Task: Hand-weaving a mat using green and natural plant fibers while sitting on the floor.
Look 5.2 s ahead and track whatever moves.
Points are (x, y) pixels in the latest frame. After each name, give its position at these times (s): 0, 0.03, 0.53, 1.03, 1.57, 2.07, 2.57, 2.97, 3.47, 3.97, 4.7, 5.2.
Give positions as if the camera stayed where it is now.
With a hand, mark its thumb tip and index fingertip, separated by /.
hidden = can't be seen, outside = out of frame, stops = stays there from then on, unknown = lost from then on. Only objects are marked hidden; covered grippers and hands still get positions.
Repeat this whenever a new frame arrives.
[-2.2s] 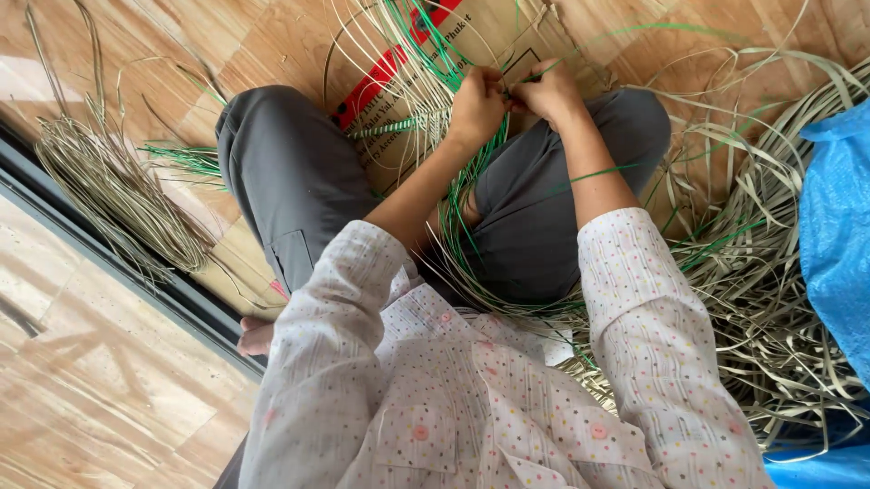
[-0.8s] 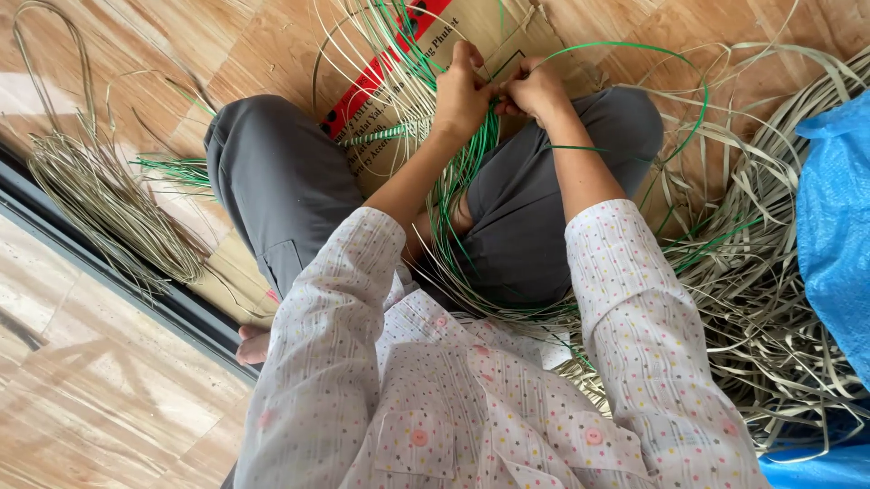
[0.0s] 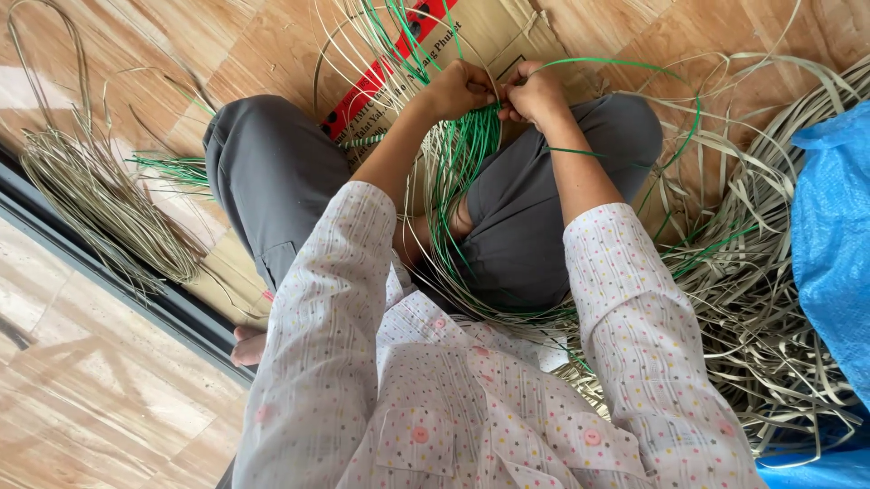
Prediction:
left hand: (493, 98)/(499, 98) (494, 98)/(499, 98) (486, 97)/(491, 97) (487, 102)/(493, 99) outside/(532, 16) (494, 70)/(493, 60) (489, 96)/(498, 97) (492, 98)/(497, 100) (493, 101)/(498, 103) (489, 96)/(491, 101) (549, 7)/(519, 56) (499, 82)/(491, 91)
right hand: (502, 82)/(506, 86) (504, 82)/(506, 87) (502, 98)/(497, 95) (498, 103)/(500, 97) (501, 84)/(511, 105) (504, 89)/(518, 105) (508, 83)/(520, 91) (504, 98)/(504, 95) (508, 93)/(505, 97) (502, 92)/(502, 94) (501, 89)/(504, 97) (508, 86)/(512, 103)

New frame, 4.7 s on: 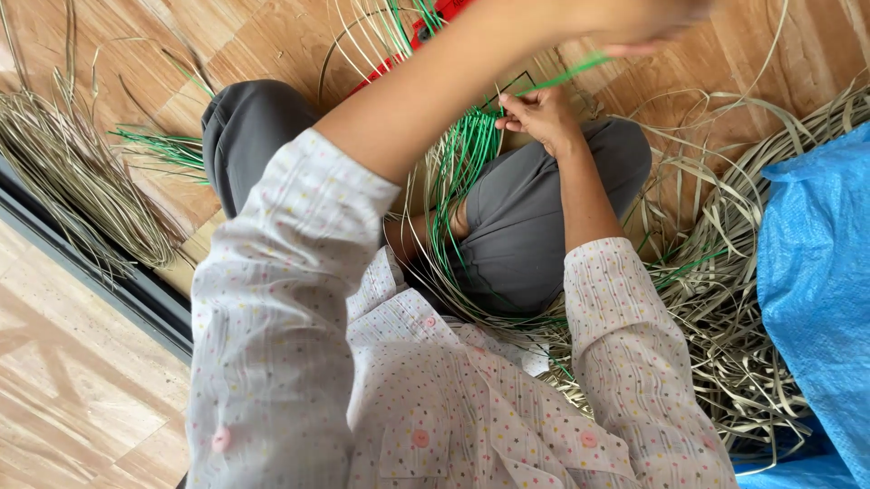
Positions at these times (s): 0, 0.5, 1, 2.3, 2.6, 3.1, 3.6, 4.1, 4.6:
green and natural fiber weaving: (458, 125) (459, 129) (458, 134) (452, 131) (452, 124) (453, 128) (440, 133) (438, 130) (439, 120)
left hand: (559, 27)/(528, 68) (500, 94)/(492, 101) (498, 109)/(500, 116) (483, 117)/(486, 124) (425, 153)/(427, 170) (375, 249)/(391, 248) (271, 161)/(266, 172) (285, 122)/(284, 117) (391, 128)/(395, 108)
right hand: (498, 102)/(500, 110) (504, 100)/(506, 117) (503, 89)/(508, 112) (495, 103)/(494, 106) (495, 102)/(494, 105) (481, 107)/(490, 95) (410, 130)/(405, 125) (381, 110)/(377, 108) (401, 103)/(399, 100)

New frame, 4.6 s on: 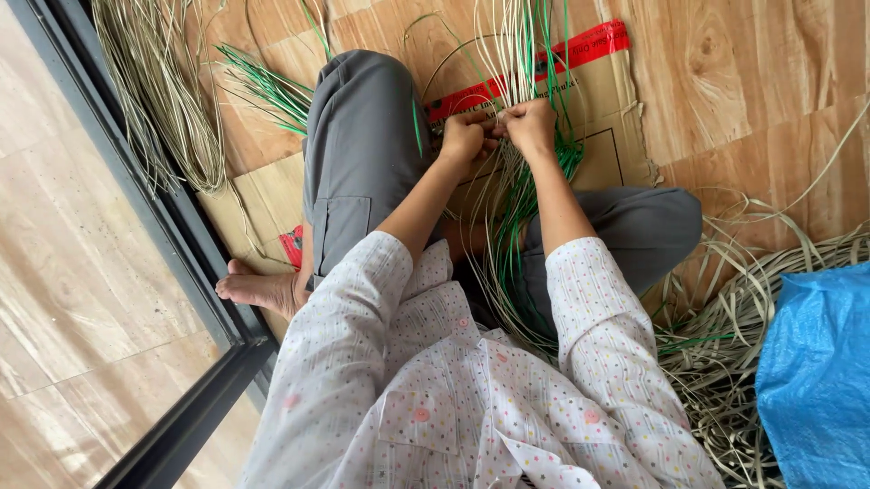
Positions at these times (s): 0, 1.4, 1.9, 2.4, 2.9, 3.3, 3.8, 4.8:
green and natural fiber weaving: (527, 140) (541, 147) (542, 153) (545, 149) (539, 151) (548, 150) (537, 151) (536, 157)
left hand: (482, 131)/(488, 115) (439, 139)/(440, 157) (268, 69)/(278, 78) outside/(316, 15) (476, 116)/(483, 108) (480, 132)/(488, 133) (479, 135)/(482, 138) (476, 140)/(489, 144)
right hand: (501, 113)/(499, 109) (562, 151)/(562, 138) (586, 146)/(587, 140) (585, 151)/(590, 145) (576, 153)/(585, 149) (580, 140)/(591, 140) (557, 140)/(564, 138) (564, 155)/(571, 156)

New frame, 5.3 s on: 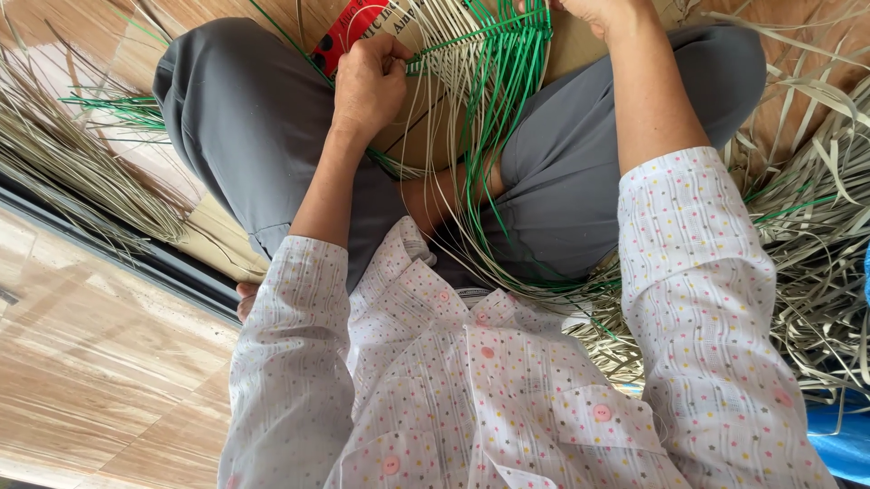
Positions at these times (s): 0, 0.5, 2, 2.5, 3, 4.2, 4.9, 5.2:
green and natural fiber weaving: (484, 41) (487, 43) (492, 29) (498, 24) (494, 26) (497, 12) (493, 21) (491, 21)
left hand: (386, 68)/(409, 62) (397, 60)/(408, 52) (409, 55)/(418, 50) (408, 68)/(425, 47) (403, 57)/(410, 61) (414, 34)/(416, 23) stops
right hand: (526, 6)/(527, 15) (497, 26)/outside outside outside outside outside (555, 24)/(514, 0) (547, 26)/(513, 2)

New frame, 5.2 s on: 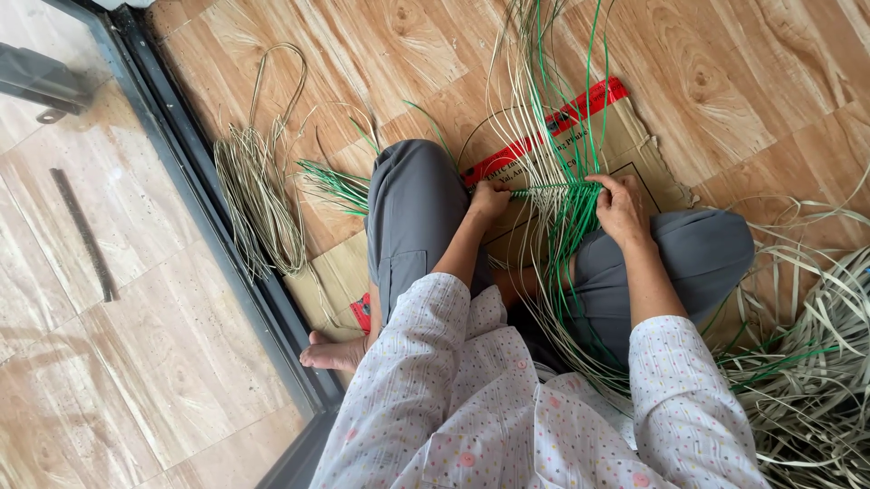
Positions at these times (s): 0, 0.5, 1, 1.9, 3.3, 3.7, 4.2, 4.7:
left hand: (510, 192)/(516, 188) (510, 193)/(515, 189) (510, 194)/(515, 193) (502, 192)/(507, 190) (325, 211)/(328, 217) (303, 190)/(305, 189) (525, 153)/(496, 134) (572, 182)/(563, 164)
right hand: (605, 193)/(586, 177) (606, 194)/(585, 181) (611, 183)/(608, 175) (599, 178)/(601, 177) (513, 190)/(513, 188) (604, 140)/(601, 135) (584, 149)/(591, 132) (598, 132)/(597, 140)

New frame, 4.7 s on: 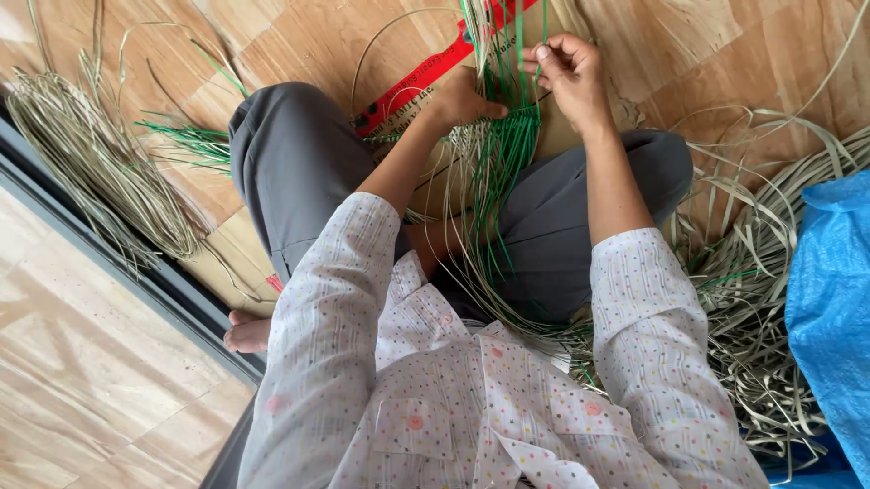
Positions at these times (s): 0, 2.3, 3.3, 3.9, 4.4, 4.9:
left hand: (510, 110)/(499, 83) (530, 113)/(506, 106) (529, 110)/(506, 88) (533, 110)/(512, 93) (534, 98)/(513, 96) (533, 100)/(511, 102)
right hand: (539, 47)/(538, 59) (603, 17)/outside (532, 85)/(536, 87) (536, 125)/(534, 136) (535, 108)/(537, 122) (558, 66)/(559, 70)

